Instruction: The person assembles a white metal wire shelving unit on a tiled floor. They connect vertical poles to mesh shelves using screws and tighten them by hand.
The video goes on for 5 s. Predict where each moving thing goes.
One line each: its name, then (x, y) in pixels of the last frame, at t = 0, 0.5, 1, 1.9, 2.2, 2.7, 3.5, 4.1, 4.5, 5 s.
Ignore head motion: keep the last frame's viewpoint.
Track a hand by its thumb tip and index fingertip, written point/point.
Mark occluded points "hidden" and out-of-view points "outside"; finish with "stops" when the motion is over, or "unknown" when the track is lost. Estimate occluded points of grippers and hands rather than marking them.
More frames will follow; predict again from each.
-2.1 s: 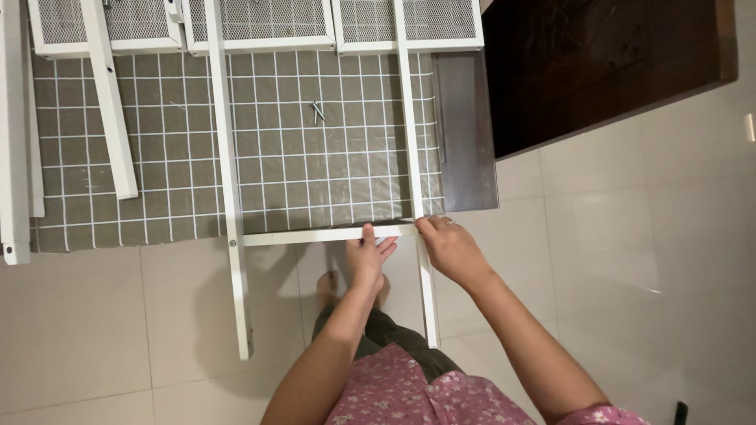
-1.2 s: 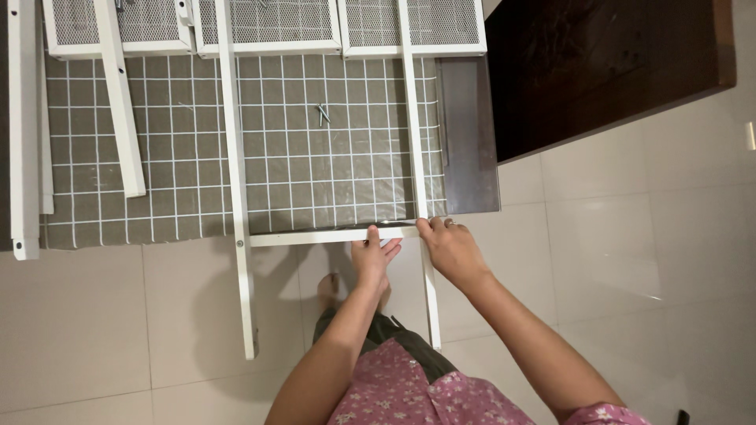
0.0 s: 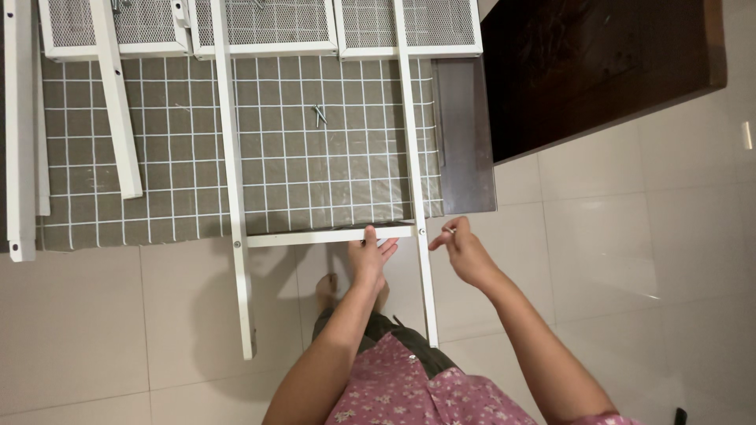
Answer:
small metal hex key: (451, 231) (432, 228) (428, 230) (423, 234) (422, 234) (416, 235) (427, 240) (419, 218) (422, 242) (421, 223)
right hand: (447, 232)/(447, 231) (436, 235)/(438, 221) (439, 238)/(439, 231) (420, 245)/(429, 240) (423, 257)/(422, 240) (412, 253)/(403, 242) (431, 257)/(442, 254) (416, 201)/(425, 203) (425, 257)/(435, 258) (422, 204)/(429, 211)

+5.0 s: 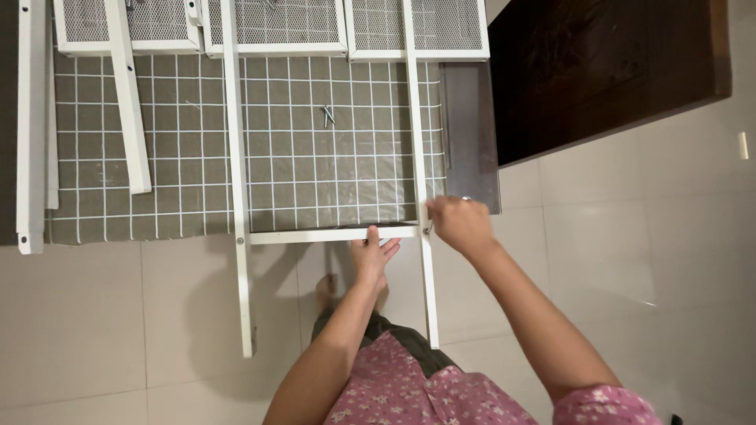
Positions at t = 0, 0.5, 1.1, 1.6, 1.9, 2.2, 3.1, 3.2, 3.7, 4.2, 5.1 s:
long white metal pole: (235, 153) (236, 154) (235, 151) (233, 154) (233, 151) (233, 153) (235, 151) (234, 150) (232, 148) (234, 147) (236, 134)
short white metal pole: (418, 148) (418, 148) (417, 151) (416, 153) (418, 153) (418, 155) (400, 156) (400, 157) (400, 158) (400, 161) (415, 165)
small metal hex key: (430, 222) (422, 234) (428, 244) (426, 223) (433, 239) (429, 236) hidden hidden hidden hidden hidden
right hand: (431, 203)/(438, 210) (403, 247)/(413, 250) (431, 258)/(442, 262) (431, 205)/(437, 211) (446, 240)/(453, 244) (426, 255)/(447, 238) (417, 246)/(427, 234) (421, 248)/(429, 230) (416, 244)/(426, 225) (436, 229)/(429, 222) (407, 223)/(410, 228)

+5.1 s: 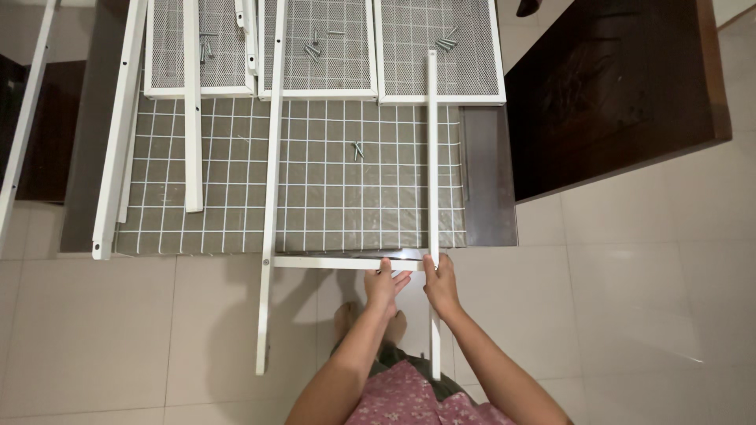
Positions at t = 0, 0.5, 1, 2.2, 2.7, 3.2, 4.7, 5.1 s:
white mesh shelf: (350, 263) (350, 264) (349, 265) (352, 278) (365, 300) (478, 359) (516, 201) (516, 205)
long white metal pole: (273, 171) (273, 172) (272, 170) (272, 132) (268, 153) (355, 252) (363, 109) (366, 108)
short white metal pole: (433, 201) (433, 202) (433, 202) (442, 227) (472, 241) (527, 280) (420, 109) (412, 113)
left hand: (386, 259)/(389, 261) (384, 261)/(389, 264) (361, 268)/(367, 277) (272, 269)/(261, 271) (271, 282)/(265, 280) (356, 303)/(356, 304) (378, 194)/(371, 190) (377, 192)/(376, 193)
right hand: (426, 255)/(428, 260) (426, 254)/(423, 263) (426, 254)/(421, 263) (431, 274)/(429, 271) (455, 305)/(456, 301) (523, 415)/(544, 390) (368, 161)/(406, 144) (368, 167)/(408, 151)

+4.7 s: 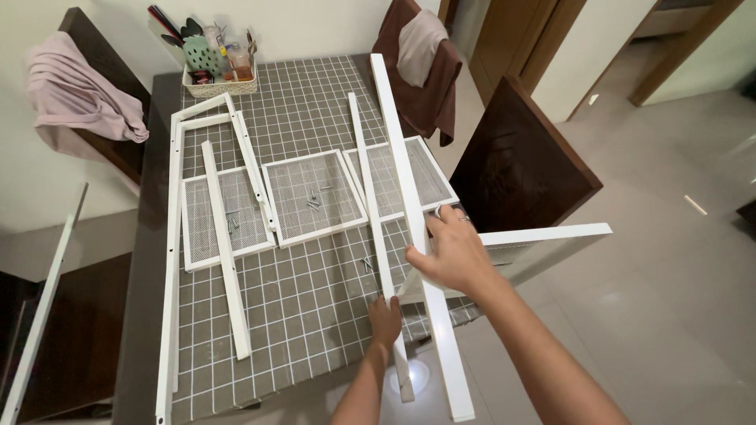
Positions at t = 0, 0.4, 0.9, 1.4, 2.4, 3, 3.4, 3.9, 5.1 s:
white mesh shelf: (502, 257) (503, 260) (507, 261) (501, 260) (449, 246) (405, 246) (392, 251) (383, 258) (395, 231)
long white metal pole: (376, 230) (375, 229) (375, 224) (375, 214) (389, 225) (402, 206) (409, 194) (411, 196) (415, 169)
short white metal pole: (415, 218) (409, 223) (400, 225) (387, 225) (318, 253) (295, 266) (299, 266) (297, 264) (312, 252)
left hand: (395, 294)/(386, 295) (394, 292)/(391, 296) (473, 287)/(404, 235) (433, 278)/(425, 238) (361, 290)/(352, 278) (313, 306)/(302, 296) (316, 302)/(299, 292) (313, 303)/(298, 295) (133, 359)/(114, 348)
right hand: (410, 250)/(427, 236) (408, 256)/(427, 241) (419, 243)/(427, 241) (629, 237)/(628, 218) (526, 209)/(528, 203) (410, 223)/(417, 215) (369, 228)/(365, 218) (347, 231)/(342, 229) (129, 290)/(125, 268)

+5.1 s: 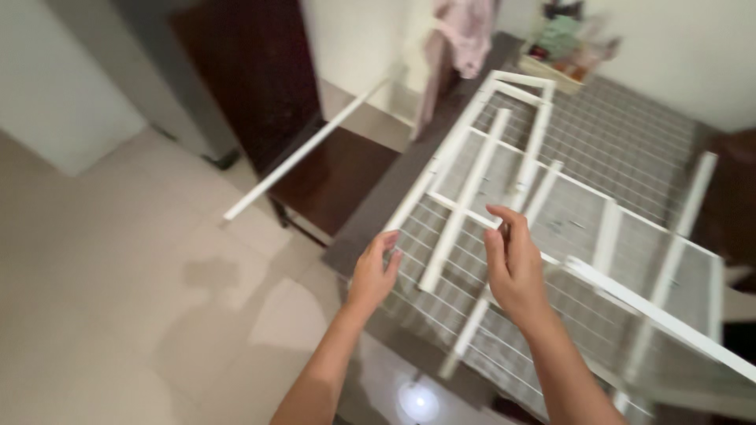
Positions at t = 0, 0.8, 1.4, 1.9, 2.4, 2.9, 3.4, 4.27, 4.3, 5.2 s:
long white metal pole: (307, 148) (283, 129) (308, 134) (325, 121) (374, 71) (632, 226) outside outside outside outside
left hand: (398, 251)/(394, 233) (241, 198)/(231, 191) (255, 200)/(252, 202) (277, 205)/(283, 205) (347, 290)/(342, 265) (628, 402)/(633, 394) outside outside outside outside
right hand: (490, 229)/(493, 208) (294, 139)/(292, 141) (315, 172)/(313, 172) (285, 195)/(293, 198) (357, 301)/(338, 291) outside outside (682, 357)/(671, 350) (680, 356)/(669, 348) (641, 315)/(647, 311)

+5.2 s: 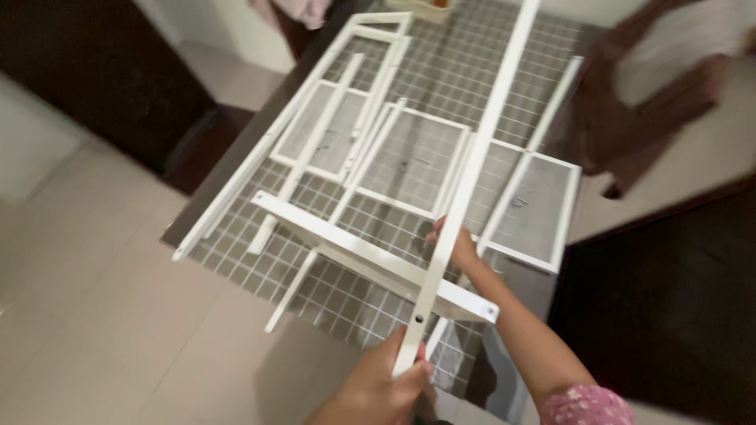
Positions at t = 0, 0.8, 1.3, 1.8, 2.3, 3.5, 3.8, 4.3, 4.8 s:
long white metal pole: (472, 177) (501, 248) (485, 249) (498, 253) (499, 255) (498, 254) (494, 250) (497, 248) (493, 242)
small silver screw: hidden (481, 320) (476, 325) (475, 332) (473, 332) (476, 326) (476, 317) (475, 305) (473, 298)
left hand: (429, 368)/(426, 358) (472, 380)/(462, 377) (475, 369)/(466, 369) (479, 374)/(467, 374) (479, 376)/(469, 374) (488, 366)/(472, 366) (493, 361)/(479, 356) (498, 351)/(481, 342) (495, 348)/(476, 342)
right hand: (430, 237)/(435, 233) (495, 325)/(506, 328) (486, 327)/(496, 328) (482, 328)/(492, 332) (480, 331)/(491, 334) (476, 331)/(488, 337) (482, 324)/(491, 326) (480, 312)/(487, 311) (475, 305)/(481, 302)

